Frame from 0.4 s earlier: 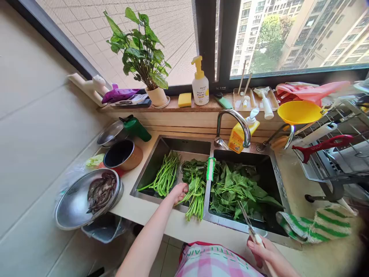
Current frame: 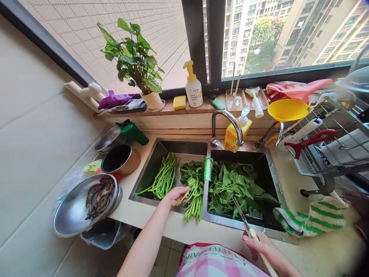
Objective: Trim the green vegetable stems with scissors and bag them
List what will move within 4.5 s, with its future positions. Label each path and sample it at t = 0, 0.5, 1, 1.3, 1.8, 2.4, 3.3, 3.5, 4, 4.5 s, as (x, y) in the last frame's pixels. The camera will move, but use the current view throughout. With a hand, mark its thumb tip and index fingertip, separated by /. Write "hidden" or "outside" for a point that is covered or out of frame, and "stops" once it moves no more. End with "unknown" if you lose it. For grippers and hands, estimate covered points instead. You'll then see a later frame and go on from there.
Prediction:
white-handled kitchen scissors: (250, 231) (242, 228) (207, 209) (187, 220) (113, 245) (71, 263) (74, 249) (87, 240) (128, 247) (229, 250)
long leafy green stem: (190, 189) (182, 173) (176, 175) (144, 202) outside outside outside outside (66, 218) (200, 168)
left hand: (190, 187)/(188, 190) (191, 197)/(190, 188) (202, 219)/(198, 203) (185, 241)/(177, 229) (94, 260)/(102, 254) outside outside outside (88, 245)/(89, 237) (212, 214)/(211, 200)
right hand: (243, 235)/(248, 242) (233, 232)/(238, 235) (196, 220)/(200, 209) (174, 237)/(181, 227) (105, 256)/(108, 249) (62, 275)/(66, 270) (83, 249)/(81, 241) (92, 245)/(93, 234) (118, 259)/(125, 254) (218, 251)/(225, 254)

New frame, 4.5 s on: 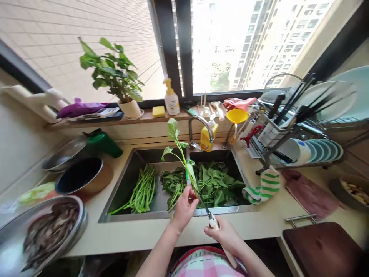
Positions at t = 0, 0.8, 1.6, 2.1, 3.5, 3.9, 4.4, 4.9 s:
white-handled kitchen scissors: (214, 225) (229, 211) (230, 208) (230, 209) (229, 202) (227, 203) (227, 215) (223, 228)
long leafy green stem: (184, 163) (202, 166) (207, 178) (206, 185) (195, 194) (198, 205) (146, 183) hidden
left hand: (197, 199)/(195, 188) (212, 196)/(202, 180) (218, 206)/(205, 185) (215, 213)/(205, 191) (189, 229)/(192, 203) (194, 234)/(197, 208) (148, 193)/(146, 184) (154, 185)/(155, 184)
right hand: (206, 230)/(212, 230) (223, 215)/(227, 218) (223, 212)/(226, 218) (222, 211)/(229, 221) (222, 204)/(224, 211) (219, 204)/(225, 212) (219, 216)/(225, 227) (213, 224)/(216, 234)

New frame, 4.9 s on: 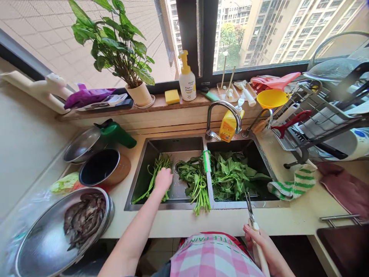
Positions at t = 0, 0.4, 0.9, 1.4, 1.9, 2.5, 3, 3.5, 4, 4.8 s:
white-handled kitchen scissors: (254, 227) (259, 224) (252, 216) (261, 220) (242, 214) outside outside outside outside (260, 222)
curved leafy green stem: hidden (198, 182) (193, 170) (218, 182) (205, 192) outside outside outside (53, 276) (229, 191)
left hand: (173, 176)/(174, 175) (201, 190)/(197, 192) (192, 190)/(191, 191) (225, 195)/(222, 194) (215, 209)/(213, 206) outside outside outside outside (233, 214)/(229, 209)
right hand: (242, 222)/(245, 231) (248, 220)/(250, 228) (242, 216)/(246, 221) (252, 224)/(256, 223) (240, 227)/(241, 222) outside outside outside outside (251, 219)/(248, 225)

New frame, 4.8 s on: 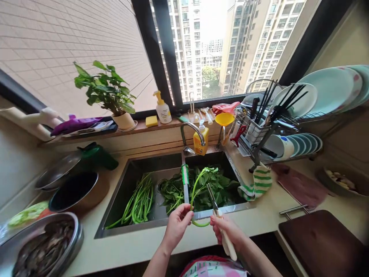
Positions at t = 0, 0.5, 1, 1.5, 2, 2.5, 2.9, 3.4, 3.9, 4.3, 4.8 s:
white-handled kitchen scissors: (219, 217) (218, 194) (218, 191) (216, 190) (220, 200) (219, 213) (221, 220) (213, 215) (206, 213) (206, 202) (208, 205)
curved leafy green stem: (193, 193) (195, 191) (187, 193) (186, 199) (169, 200) (140, 192) hidden hidden hidden hidden hidden
thin curved green stem: hidden hidden hidden hidden hidden hidden (176, 194) (157, 185) (164, 184) (172, 187) (173, 186)
left hand: (194, 212)/(194, 210) (197, 204)/(197, 204) (188, 199)/(188, 200) (186, 207)/(186, 209) (170, 208)/(171, 208) (148, 197)/(147, 197) (182, 198)/(178, 200) (158, 190)/(158, 193) (159, 200)/(162, 195) (166, 204)/(170, 201) (166, 204)/(169, 202)
right hand: (209, 214)/(211, 223) (211, 192)/(211, 204) (211, 189)/(211, 200) (209, 189)/(212, 198) (212, 200)/(220, 208) (211, 214)/(217, 223) (211, 217)/(215, 225) (204, 214)/(209, 220) (199, 216)/(201, 220) (203, 199)/(198, 212) (207, 202)/(201, 215)

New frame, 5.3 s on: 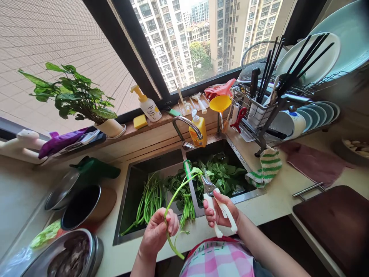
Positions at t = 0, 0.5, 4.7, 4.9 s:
white-handled kitchen scissors: (213, 199) (226, 204) (199, 215) (206, 215)
thin curved green stem: (171, 202) (158, 201) hidden hidden
left hand: (165, 223)/(167, 223) (157, 220)/(160, 216) (108, 271)/outside (143, 242)/(135, 249)
right hand: (213, 191)/(207, 207) (221, 194)/(219, 206) (191, 213)/(196, 220) (198, 213)/(202, 220)

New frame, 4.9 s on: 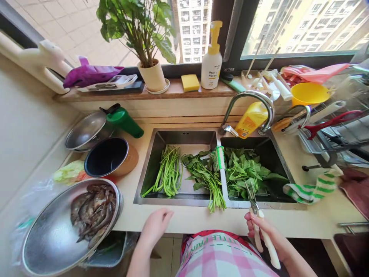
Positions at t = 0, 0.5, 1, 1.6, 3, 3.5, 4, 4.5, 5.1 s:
white-handled kitchen scissors: (258, 217) (281, 224) (257, 210) (247, 222) (221, 207) (246, 213) (274, 219) (279, 216) (276, 203)
branching leafy green stem: hidden (212, 177) (204, 185) (206, 187) (202, 204) (201, 165) (247, 161) (249, 164) (257, 173)
left hand: (171, 213)/(164, 218) (212, 180)/(210, 182) (206, 204)/(204, 197) (212, 206)/(206, 204) (201, 215)/(202, 219) (222, 202)/(216, 199) (260, 200)/(252, 198) (257, 200)/(250, 198) (250, 206)/(249, 206)
right hand: (249, 212)/(247, 218) (272, 219)/(266, 225) (249, 213)/(250, 215) (243, 233)/(242, 227) (215, 216)/(217, 214) (238, 220)/(240, 214) (267, 226)/(268, 224) (268, 217)/(273, 221) (272, 209)/(280, 211)

